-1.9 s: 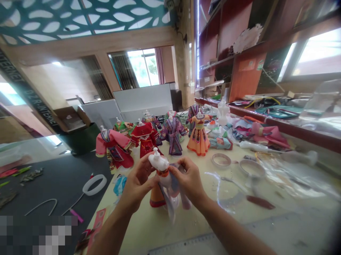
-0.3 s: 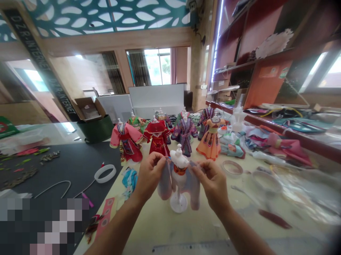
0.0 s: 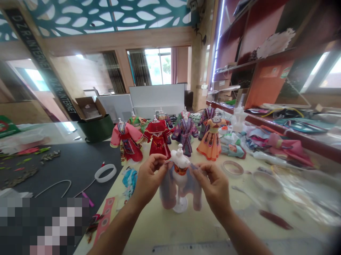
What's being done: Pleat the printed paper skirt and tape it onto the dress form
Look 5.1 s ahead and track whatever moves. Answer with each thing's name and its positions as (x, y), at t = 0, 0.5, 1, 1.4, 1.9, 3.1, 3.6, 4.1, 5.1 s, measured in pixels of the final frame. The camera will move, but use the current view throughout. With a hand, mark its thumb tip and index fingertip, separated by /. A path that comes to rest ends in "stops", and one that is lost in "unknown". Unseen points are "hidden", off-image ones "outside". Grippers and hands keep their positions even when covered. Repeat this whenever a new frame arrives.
orange and blue printed paper skirt: (181, 186) (182, 185) (179, 190) (178, 189) (182, 188) (188, 187) (184, 188) (180, 191) (181, 194)
left hand: (170, 163)/(167, 160) (173, 170)/(174, 168) (180, 172)/(177, 173) (182, 171)/(177, 172) (183, 170)/(179, 171) (184, 168)/(180, 170) (183, 167)/(180, 168) (184, 168)/(182, 167) (186, 169)/(182, 171)
right hand: (194, 170)/(198, 173) (194, 175)/(198, 180) (187, 177)/(190, 182) (188, 179)/(188, 184) (194, 172)/(197, 177) (199, 167)/(200, 171) (194, 176)/(193, 178) (187, 181)/(182, 176) (185, 183)/(182, 174)

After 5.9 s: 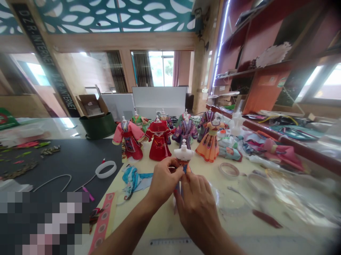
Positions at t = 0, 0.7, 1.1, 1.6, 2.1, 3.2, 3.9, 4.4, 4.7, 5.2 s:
small white dress form: (184, 157) (185, 156) (186, 156) (185, 157) (181, 158) (179, 157) stops
left hand: (183, 166)/(182, 169) (185, 166)/(184, 169) (186, 165)/(184, 168) (184, 166)/(183, 169) (179, 168)/(180, 171) (169, 160)/(167, 164) (169, 165)/(171, 168) (173, 173)/(177, 172) (173, 175)/(177, 173) (176, 174)/(180, 173)
right hand: (179, 187)/(180, 173) (191, 203)/(181, 197) (188, 167)/(186, 160) (187, 165)/(184, 161) (184, 166)/(182, 161) (182, 166)/(181, 161) stops

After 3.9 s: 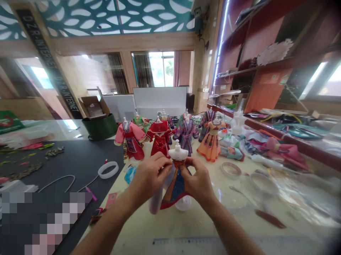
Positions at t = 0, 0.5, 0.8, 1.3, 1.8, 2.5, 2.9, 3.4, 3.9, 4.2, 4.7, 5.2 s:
orange and blue printed paper skirt: (175, 186) (179, 188) (180, 189) (182, 187) (182, 187) (182, 187) (182, 186) (185, 186) (187, 185) stops
left hand: (170, 165)/(172, 168) (174, 172)/(177, 172) (174, 175)/(178, 173) (177, 174)/(181, 173) (178, 173)/(182, 170) (178, 172)/(181, 170) (178, 172)/(181, 169) (178, 171)/(182, 168) (180, 171)/(184, 169) (181, 172)/(185, 170) (183, 170)/(186, 167) (184, 169)/(187, 167)

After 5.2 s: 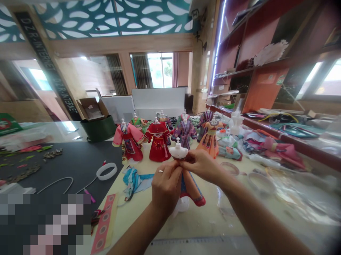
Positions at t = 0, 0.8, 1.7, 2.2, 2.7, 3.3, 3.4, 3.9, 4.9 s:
left hand: (181, 169)/(184, 167) (177, 169)/(179, 168) (168, 172)/(169, 173) (165, 180)/(170, 176) (165, 181)/(172, 178) (167, 182)/(172, 180) (168, 182)/(172, 181) (167, 186)/(172, 182) (171, 186)/(174, 184)

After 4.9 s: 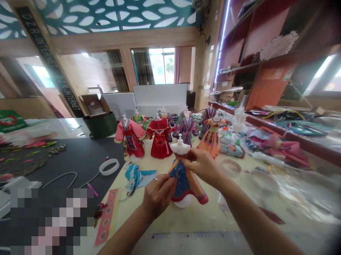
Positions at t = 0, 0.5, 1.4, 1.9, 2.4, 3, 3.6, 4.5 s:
small white dress form: (180, 151) (180, 151) (178, 153) (184, 153) (186, 154) (186, 156) (181, 151) (178, 154)
left hand: (172, 182)/(175, 180) (172, 185)/(176, 181) (181, 164)/(181, 156) (181, 167)/(179, 158) (176, 181)/(176, 183) (187, 165)/(190, 154) (185, 160)/(179, 153) (184, 165)/(184, 158)
right hand: (184, 160)/(185, 162) (183, 159)/(183, 161) (184, 160)/(181, 154) (184, 160)/(182, 158) (186, 162)/(183, 157) (188, 161)/(185, 158) (198, 161)/(196, 165) (193, 171)/(195, 175)

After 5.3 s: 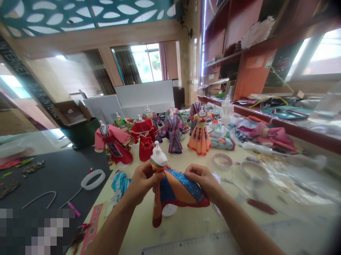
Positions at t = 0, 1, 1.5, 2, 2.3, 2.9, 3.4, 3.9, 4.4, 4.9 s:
small white dress form: (159, 160) (165, 157) (167, 160) (166, 160) (168, 160) (166, 161) (164, 162) (166, 161) stops
orange and blue printed paper skirt: (174, 190) (172, 186) (170, 188) (170, 189) (170, 190) (166, 192) (163, 195) (164, 193) (164, 193) (167, 191)
left hand: (165, 174)/(166, 166) (175, 169)/(169, 160) (169, 174)/(170, 166) (169, 176)/(168, 163) (170, 176)/(170, 164) (163, 171)/(160, 152) (162, 169)/(162, 156) (162, 165)/(163, 156) (160, 161)/(163, 152) (165, 177)/(162, 159)
right hand: (184, 173)/(187, 177) (178, 182)/(177, 171) (181, 179)/(179, 169) (180, 176)/(172, 171) (179, 174)/(173, 173) (176, 164)/(173, 152) (173, 162)/(170, 155) (175, 162)/(171, 156) (176, 160)/(171, 153) (175, 160)/(171, 152)

